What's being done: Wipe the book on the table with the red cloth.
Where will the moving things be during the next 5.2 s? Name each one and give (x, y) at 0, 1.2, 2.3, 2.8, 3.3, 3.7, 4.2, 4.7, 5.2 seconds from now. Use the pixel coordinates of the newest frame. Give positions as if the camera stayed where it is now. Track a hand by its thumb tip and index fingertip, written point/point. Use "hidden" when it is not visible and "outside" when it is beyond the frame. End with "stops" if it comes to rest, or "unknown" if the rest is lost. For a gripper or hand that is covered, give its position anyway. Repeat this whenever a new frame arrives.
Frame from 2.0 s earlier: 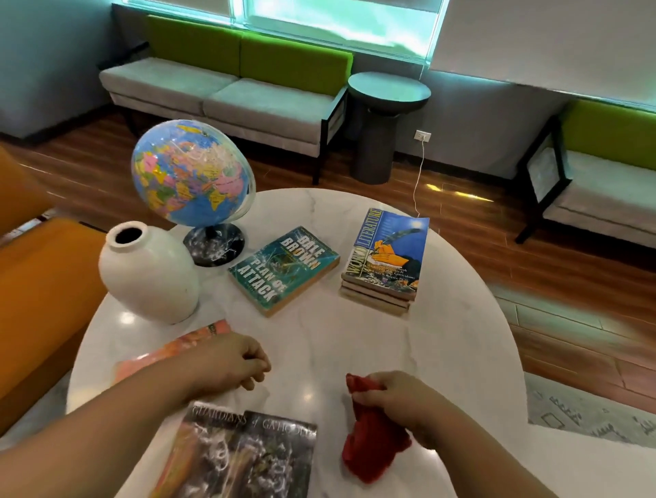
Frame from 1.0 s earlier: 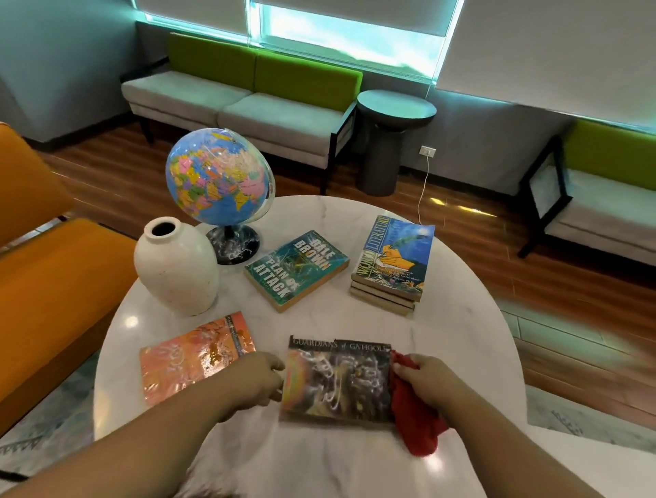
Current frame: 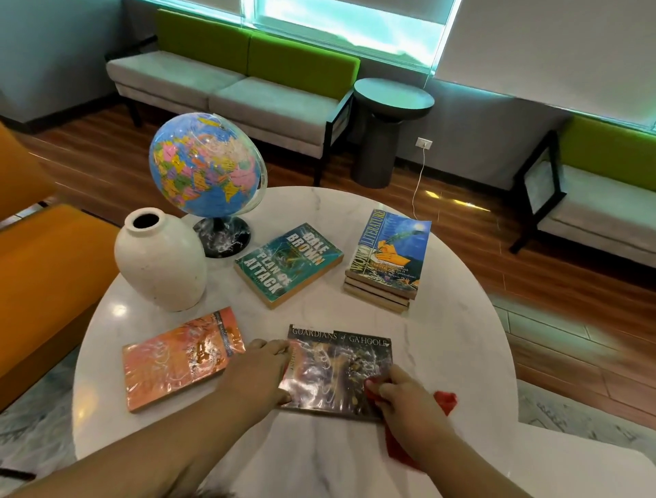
red cloth: (400, 444) (407, 417) (398, 416) (389, 414) (399, 410) (399, 438) (408, 449) (368, 458) (387, 438)
right hand: (373, 386)/(369, 393) (379, 347)/(381, 355) (359, 345)/(366, 355) (346, 348)/(345, 352) (352, 346)/(361, 351) (345, 388)/(354, 379) (376, 377)/(380, 384) (348, 404)/(338, 393) (370, 373)/(365, 370)

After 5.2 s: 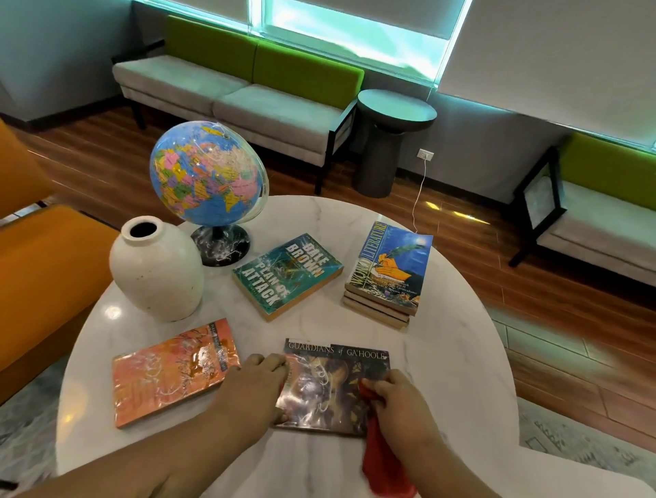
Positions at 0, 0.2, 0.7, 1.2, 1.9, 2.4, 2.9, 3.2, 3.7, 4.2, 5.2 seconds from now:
red cloth: (383, 462) (361, 479) (388, 452) (387, 438) (402, 459) (394, 469) outside (370, 497) (377, 488) (379, 474) (366, 476)
dark Guardians of Ga'Hoole book: (330, 388) (332, 387) (329, 387) (327, 387) (332, 389) (341, 395) stops
left hand: (287, 401)/(294, 357) (286, 404)/(292, 357) (286, 403)/(293, 355) (287, 404)/(292, 354) (286, 415)/(294, 337) (317, 465)/(278, 407) (319, 438)/(293, 383) stops
right hand: (368, 392)/(362, 389) (324, 422)/(326, 413) (359, 382)/(367, 388) (369, 361)/(368, 355) (381, 379)/(388, 393) (387, 390)/(381, 389) (347, 423)/(343, 418) (347, 434)/(336, 424) (352, 414)/(342, 406) (354, 400)/(347, 395) (339, 406)/(332, 398)

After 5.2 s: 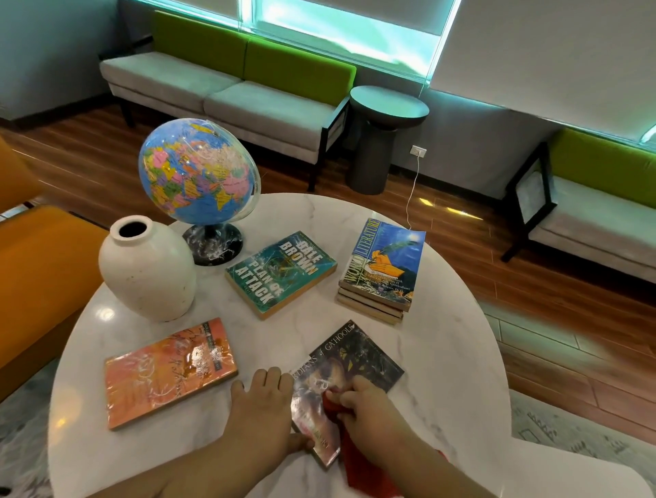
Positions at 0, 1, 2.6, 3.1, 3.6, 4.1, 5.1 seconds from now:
red cloth: (362, 470) (369, 480) (377, 447) (353, 445) (342, 464) (343, 457) (362, 467)
left hand: (318, 435)/(290, 381) (319, 433)/(289, 380) (305, 411)/(290, 374) (304, 411)/(289, 372) (302, 410)/(289, 368) (301, 409)/(287, 372) (307, 408)/(291, 372)
right hand: (335, 402)/(327, 395) (330, 420)/(321, 412) (348, 387)/(338, 380) (321, 380)/(321, 373) (295, 402)/(281, 383) (305, 396)/(286, 377) (318, 405)/(313, 394)

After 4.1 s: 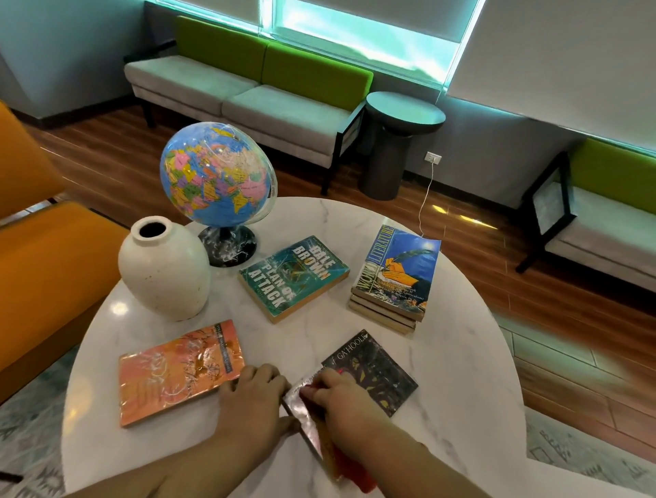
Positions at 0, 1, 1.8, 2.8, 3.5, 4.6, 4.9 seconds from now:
red cloth: (352, 469) (372, 481) (350, 449) (345, 460) (361, 447) (385, 482) (416, 462)
dark Guardians of Ga'Hoole book: (350, 397) (349, 395) (348, 392) (349, 389) (366, 392) stops
left hand: (310, 417)/(298, 378) (317, 417)/(302, 379) (315, 417)/(293, 389) (315, 415)/(294, 378) (297, 409)/(311, 389) (331, 405)/(315, 369) (328, 406)/(316, 368)
right hand: (314, 404)/(296, 383) (329, 414)/(323, 402) (319, 373)/(310, 366) (311, 400)/(296, 376) (350, 375)/(340, 369) (366, 444)/(346, 424) (381, 378)/(378, 373)

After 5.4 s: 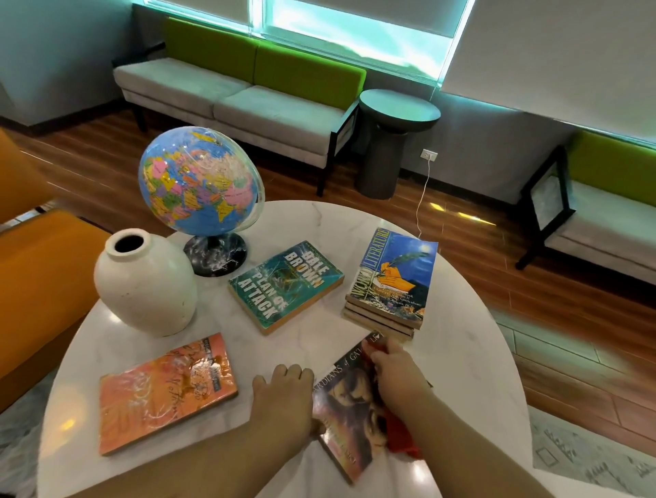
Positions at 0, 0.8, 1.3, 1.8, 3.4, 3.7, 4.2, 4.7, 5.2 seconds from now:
red cloth: (398, 433) (416, 451) (434, 484) (422, 486) (417, 389) (416, 391) (390, 431) (377, 457) (396, 474)
dark Guardians of Ga'Hoole book: (364, 402) (363, 405) (366, 408) (370, 410) (393, 272) stops
orange paperback book: (167, 391) (167, 391) (167, 391) (167, 391) (167, 391) (167, 391) (167, 391) (165, 390) (260, 409)
left hand: (322, 421)/(309, 378) (324, 418)/(311, 378) (324, 418)/(309, 379) (326, 406)/(321, 410) (353, 304)/(350, 278) (347, 316)/(351, 273) (229, 346)/(242, 324) (169, 429)/(141, 345) (255, 440)/(244, 351)
right hand: (359, 359)/(362, 358) (396, 382)/(393, 365) (422, 402)/(422, 401) (425, 432)/(398, 410) (407, 324)/(414, 296) (408, 321)/(420, 302) (377, 369)/(387, 363) (362, 394)/(369, 387) (382, 421)/(387, 408)

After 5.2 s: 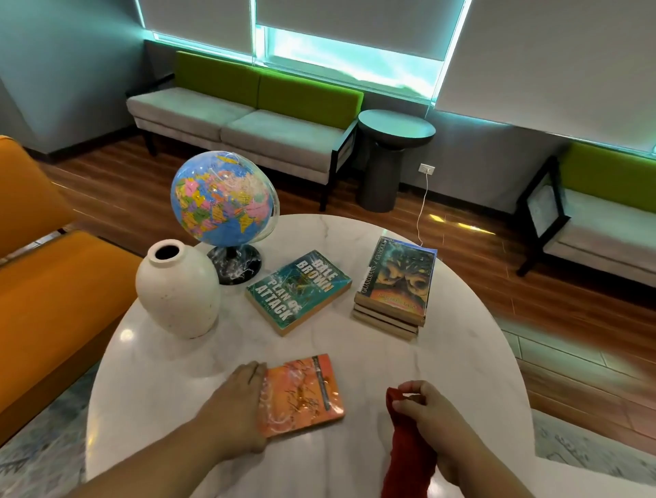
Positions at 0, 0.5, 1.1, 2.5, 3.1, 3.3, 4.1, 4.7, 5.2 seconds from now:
red cloth: (408, 454) (383, 474) (377, 478) (367, 450) (371, 470) (360, 477) (348, 494) (351, 487) (338, 491)
orange paperback book: (282, 400) (307, 409) (300, 409) stops
left hand: (279, 428)/(265, 349) (296, 450)/(289, 357) (288, 449)/(290, 359) (279, 450)/(291, 363) stops
right hand: (393, 408)/(397, 396) (365, 413)/(357, 388) (349, 395)/(347, 396) (337, 375)/(345, 376) (354, 392)/(359, 390) (344, 403)/(341, 385) (337, 415)/(334, 406) (337, 409)/(331, 394) (330, 421)/(330, 416)

